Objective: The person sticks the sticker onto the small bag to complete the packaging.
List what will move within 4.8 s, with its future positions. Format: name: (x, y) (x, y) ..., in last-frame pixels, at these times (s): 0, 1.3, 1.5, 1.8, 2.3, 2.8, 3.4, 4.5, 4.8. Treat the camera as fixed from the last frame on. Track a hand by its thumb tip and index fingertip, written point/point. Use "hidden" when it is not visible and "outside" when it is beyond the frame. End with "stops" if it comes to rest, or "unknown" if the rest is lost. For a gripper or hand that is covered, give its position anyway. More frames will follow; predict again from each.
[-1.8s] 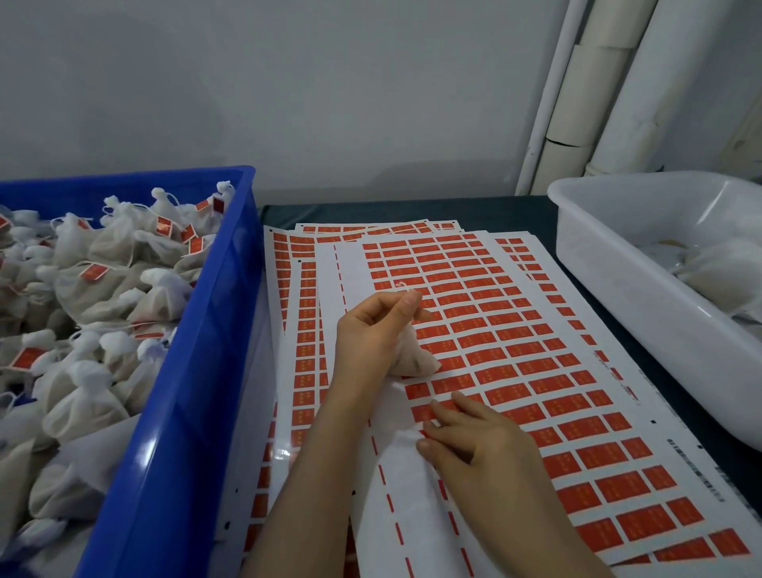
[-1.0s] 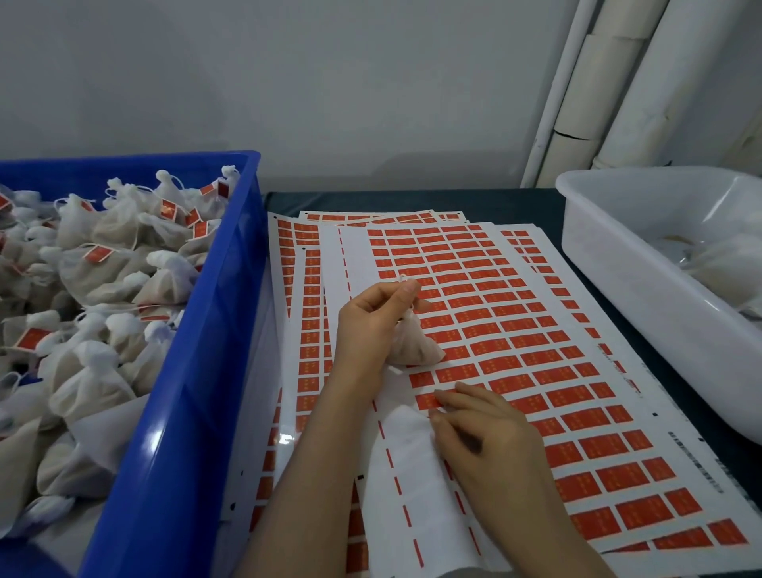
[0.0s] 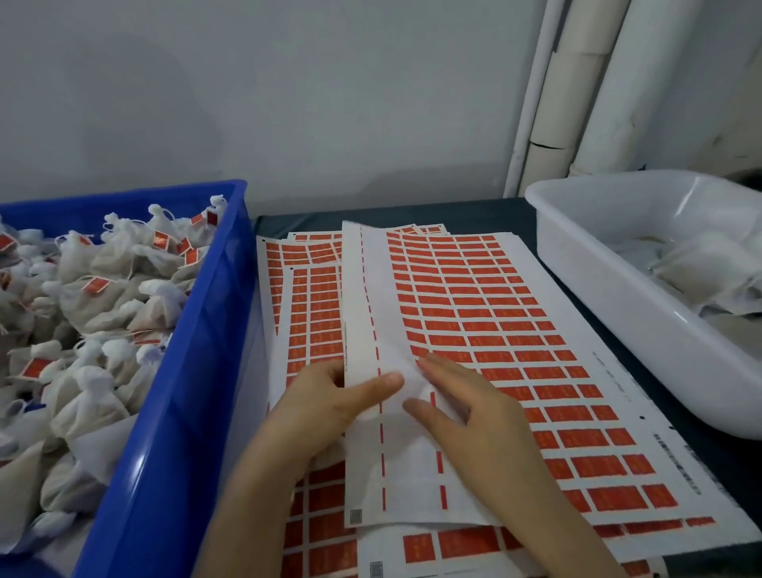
small white drawstring bag: hidden (336, 492) (325, 499) (281, 542) (363, 422) (431, 388) (427, 400) (434, 408) (433, 408)
sheet of red stickers: (476, 358) (463, 364) (466, 362) (448, 353) stops
red sticker: hidden (444, 386) (444, 390) (461, 403) (512, 293) (465, 271) (435, 295) (424, 305) (425, 309)
left hand: (397, 372)/(378, 371) (402, 405)/(383, 359) (393, 402)/(375, 364) (333, 397)/(311, 389) (368, 286)/(393, 306) (423, 296)/(439, 309) (427, 304)/(447, 320) (420, 299)/(435, 302) (422, 299)/(437, 301)
right hand: (399, 397)/(415, 341) (430, 395)/(450, 413) (443, 386)/(458, 406) (477, 382)/(467, 392) (513, 302)/(516, 300) (466, 273)/(461, 256) (443, 296)/(435, 261) (438, 297)/(438, 259) (430, 300)/(436, 264)

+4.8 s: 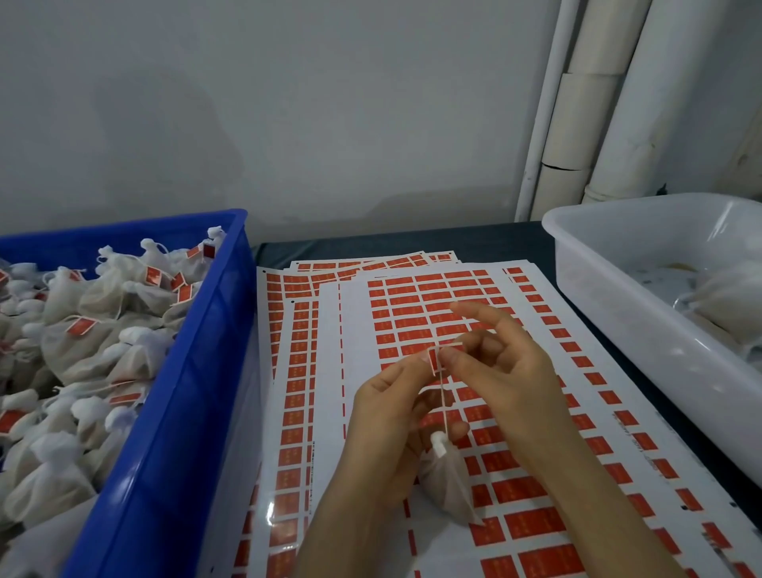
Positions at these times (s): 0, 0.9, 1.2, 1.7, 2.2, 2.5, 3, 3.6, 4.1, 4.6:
small white drawstring bag: (448, 480) (443, 453) (444, 456) (440, 461) (440, 460) (439, 458) (435, 456) (394, 427) (204, 440) outside
red sticker: (437, 359) (424, 346) (430, 348) (432, 351) (429, 352) (428, 351) (429, 361) (383, 372) hidden hidden
left hand: (433, 349)/(450, 347) (419, 344)/(402, 338) (423, 356)/(432, 341) (420, 350)/(431, 347) (412, 344)/(430, 348) (416, 345)/(431, 349) (418, 355)/(426, 352) (354, 348)/(372, 344) (340, 353)/(375, 353) (347, 347)/(387, 355)
right hand: (443, 355)/(449, 309) (440, 347)/(436, 341) (443, 353)/(433, 339) (439, 349)/(469, 301) (443, 352)/(451, 332) (437, 360)/(434, 351) (434, 356)/(430, 367) (402, 345)/(397, 346) unknown

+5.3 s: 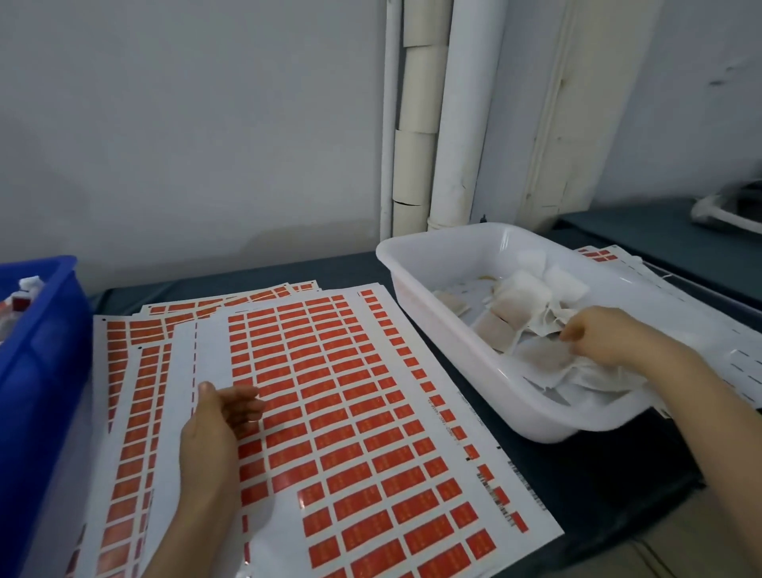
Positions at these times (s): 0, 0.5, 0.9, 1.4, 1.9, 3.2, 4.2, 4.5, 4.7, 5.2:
small white drawstring bag: (544, 358) (525, 357) (488, 312) (321, 344) (252, 404) (249, 424) (253, 421) (239, 417) (243, 416) (230, 396)
left hand: (204, 382)/(255, 392) (216, 380)/(262, 393) (220, 379)/(262, 392) (263, 354)/(265, 320) (253, 364)/(250, 371) (279, 382)/(278, 396) (237, 389)/(260, 397) (240, 394)/(257, 427) (241, 388)/(254, 433) (231, 383)/(254, 388)
right hand: (573, 348)/(556, 342) (545, 376)/(547, 373) (503, 285)/(499, 300) (346, 291)/(337, 307) (282, 352)/(268, 354) (310, 346)/(302, 364) (253, 405)/(250, 410) (249, 411)/(249, 415) (243, 420)/(244, 425) (242, 429)/(245, 429)

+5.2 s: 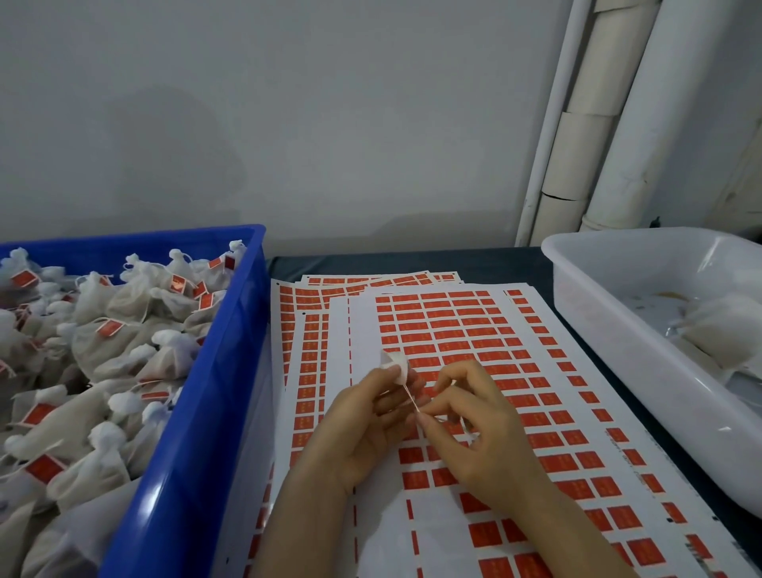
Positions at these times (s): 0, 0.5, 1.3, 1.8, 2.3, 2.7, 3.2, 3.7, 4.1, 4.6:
small white drawstring bag: (399, 379) (406, 393) (410, 394) (407, 395) (430, 431) (432, 431) (413, 426) (426, 451) (442, 437) (443, 448)
left hand: (401, 366)/(420, 376) (424, 371)/(427, 398) (389, 371)/(392, 394) (407, 362)/(425, 369) (430, 376)/(439, 402) (435, 384)/(446, 395) (412, 357)/(422, 359) (438, 380)/(456, 390) (437, 375)/(446, 371) (441, 385)/(469, 381)
right hand: (415, 416)/(417, 417) (421, 410)/(419, 408) (418, 410)/(423, 411) (413, 400)/(409, 405) (442, 388)/(437, 382) (447, 376)/(437, 355) (422, 390)/(421, 354) (446, 377)/(432, 381) (486, 365)/(482, 377) (508, 353)/(507, 359)

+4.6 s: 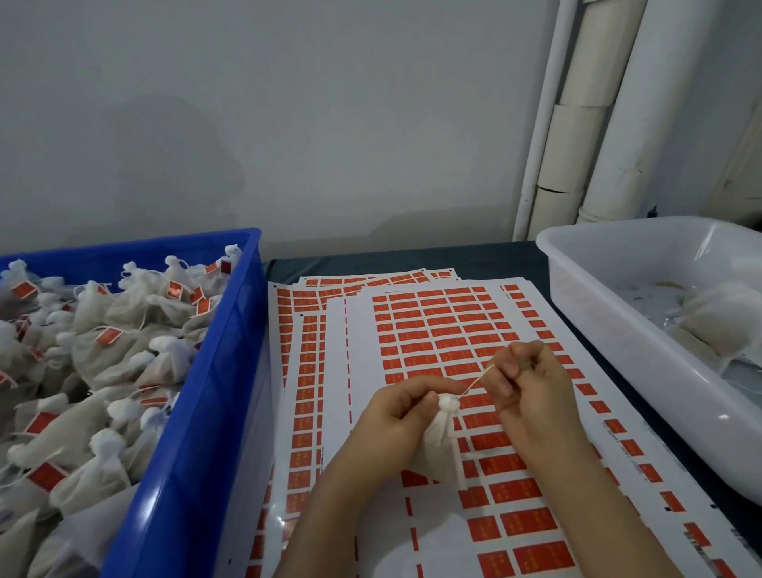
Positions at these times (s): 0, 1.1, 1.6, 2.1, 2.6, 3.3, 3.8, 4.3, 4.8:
small white drawstring bag: (441, 445) (433, 499) (413, 452) (373, 417) (378, 425) (385, 422) (388, 416) (383, 413) (389, 413)
left hand: (437, 382)/(464, 377) (443, 389)/(458, 402) (390, 347)/(396, 352) (341, 329)/(346, 324) (358, 339)/(361, 333) (371, 342)/(375, 339) (375, 340)/(379, 339) (354, 339)/(360, 339) (368, 340)/(374, 342)
right hand: (504, 348)/(502, 354) (442, 368)/(429, 365) (430, 370)/(426, 357) (381, 487)/(408, 417) (387, 483)/(397, 431) (387, 474)/(391, 441) (387, 469)/(385, 449) (395, 471)/(396, 460) (390, 484)/(396, 467)

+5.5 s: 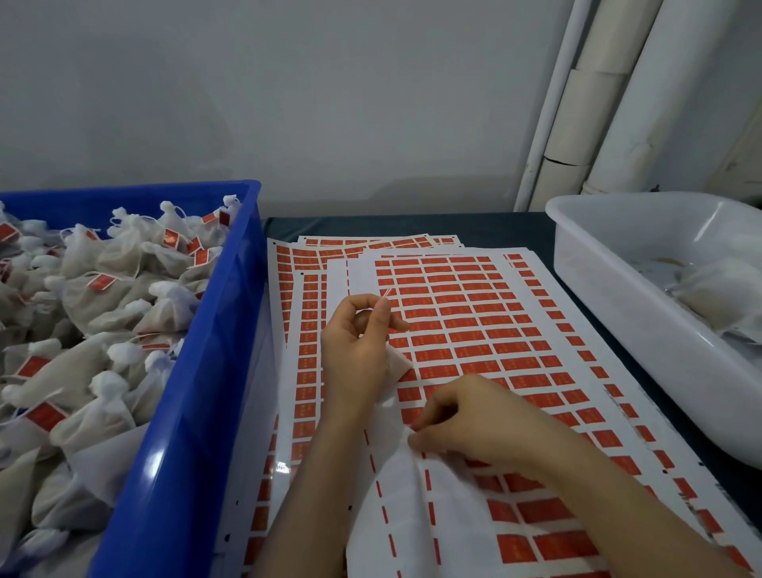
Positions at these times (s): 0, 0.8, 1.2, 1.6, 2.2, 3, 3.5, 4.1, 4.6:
small white drawstring bag: (396, 368) (360, 383) (287, 507) (291, 510) (318, 531) (338, 524) (340, 519) (347, 519) (347, 520)
sheet of red stickers: (470, 373) (470, 373) (474, 390) (499, 397) (519, 402) (504, 394) (500, 392) stops
left hand: (380, 297)/(387, 300) (318, 296)/(325, 300) (293, 352)/(294, 359) (358, 357)/(355, 405) (401, 432)/(392, 394) (420, 421)/(400, 376) (421, 419)/(399, 377) (427, 416)/(408, 374) (431, 428)/(412, 381)
right hand: (401, 434)/(410, 441) (409, 417)/(409, 424) outside/(385, 532) (401, 574)/(402, 449) (477, 459)/(476, 431) (429, 413)/(429, 392) (449, 414)/(447, 405) (467, 413)/(464, 416) (459, 406)/(479, 438)

